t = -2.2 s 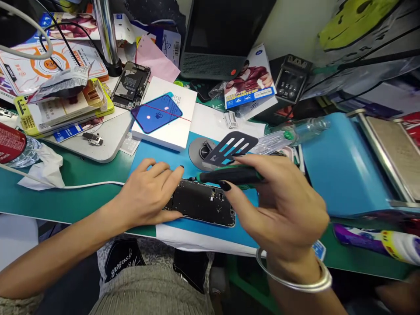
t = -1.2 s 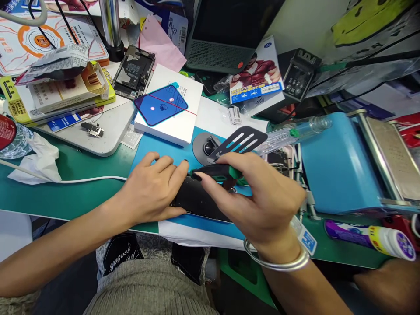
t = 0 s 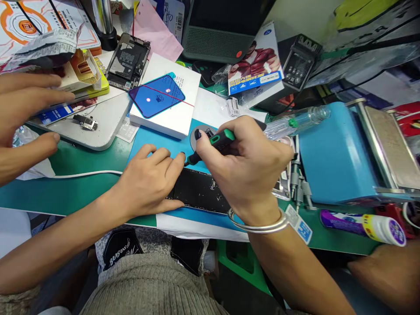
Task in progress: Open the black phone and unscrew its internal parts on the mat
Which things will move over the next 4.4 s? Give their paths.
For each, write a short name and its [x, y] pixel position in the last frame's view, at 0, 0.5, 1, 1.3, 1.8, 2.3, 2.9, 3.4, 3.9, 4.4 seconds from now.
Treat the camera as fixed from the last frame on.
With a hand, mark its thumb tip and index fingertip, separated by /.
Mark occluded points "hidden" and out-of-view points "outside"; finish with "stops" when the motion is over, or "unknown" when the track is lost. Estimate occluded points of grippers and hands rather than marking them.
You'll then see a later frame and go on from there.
green and black screwdriver: [213, 145] [206, 162] [206, 160] [209, 153] [204, 159] [207, 158] [201, 160] [198, 154] [206, 153] [202, 151]
left hand: [182, 198]/[181, 156] [186, 183]/[191, 148] [195, 169]/[202, 154] [198, 167]/[194, 158] [200, 171]/[196, 160] [193, 167]/[200, 157] [194, 170]/[192, 163] [192, 168]/[191, 160] [192, 168]/[195, 161] [191, 167]/[187, 160]
right hand: [203, 133]/[209, 142] [214, 165]/[191, 156] [221, 151]/[214, 155] [222, 153]/[211, 145] [215, 145]/[217, 150] [216, 153]/[207, 158] [212, 160]/[202, 150] [218, 151]/[204, 150] [212, 161]/[198, 154] [208, 160]/[204, 146]

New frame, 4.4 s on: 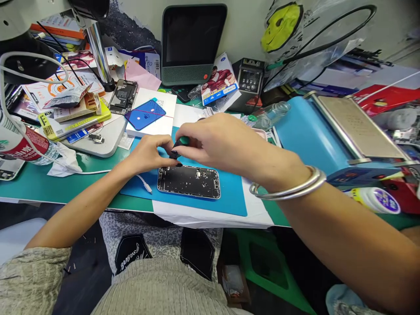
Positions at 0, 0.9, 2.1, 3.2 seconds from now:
green and black screwdriver: [178, 147] [261, 183] [249, 200] [248, 198]
left hand: [175, 160]/[171, 156] [167, 160]/[166, 166] [179, 163]/[180, 159] [194, 189]/[201, 166]
right hand: [180, 151]/[178, 143] [269, 191]/[273, 181] [259, 209]/[260, 200] [256, 204]/[254, 195]

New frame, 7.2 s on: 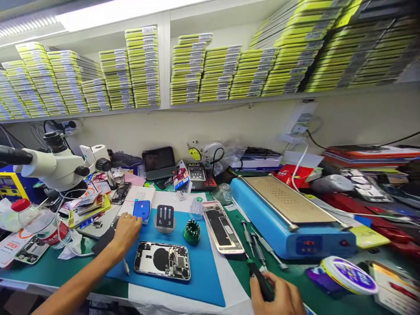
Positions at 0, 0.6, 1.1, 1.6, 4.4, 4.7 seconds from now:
white flat box: [136, 206] [141, 201] [139, 200] [131, 192] outside outside
blue phone back cover: [142, 211] [176, 190] stops
left hand: [141, 222]/[137, 217] [150, 196]/[145, 190] [148, 198]/[142, 189] [146, 186]/[144, 181] [140, 199]/[137, 199] outside/[176, 292]
right hand: [255, 273]/[262, 273] [260, 270]/[265, 270] [266, 287]/[274, 298] [271, 295]/[274, 303] outside outside

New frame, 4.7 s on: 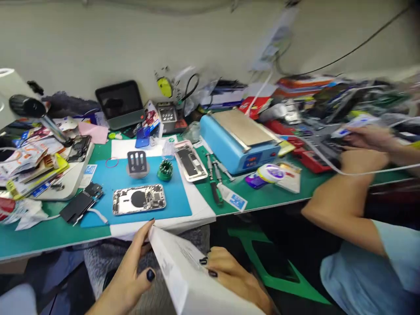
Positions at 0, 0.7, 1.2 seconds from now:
white flat box: [194, 276] [123, 289] [132, 292]
left hand: [149, 269]/[152, 223] outside/[97, 276] [108, 314]/[120, 278]
right hand: [226, 294]/[210, 273] [161, 291]/[154, 250] [137, 300]/[136, 280]

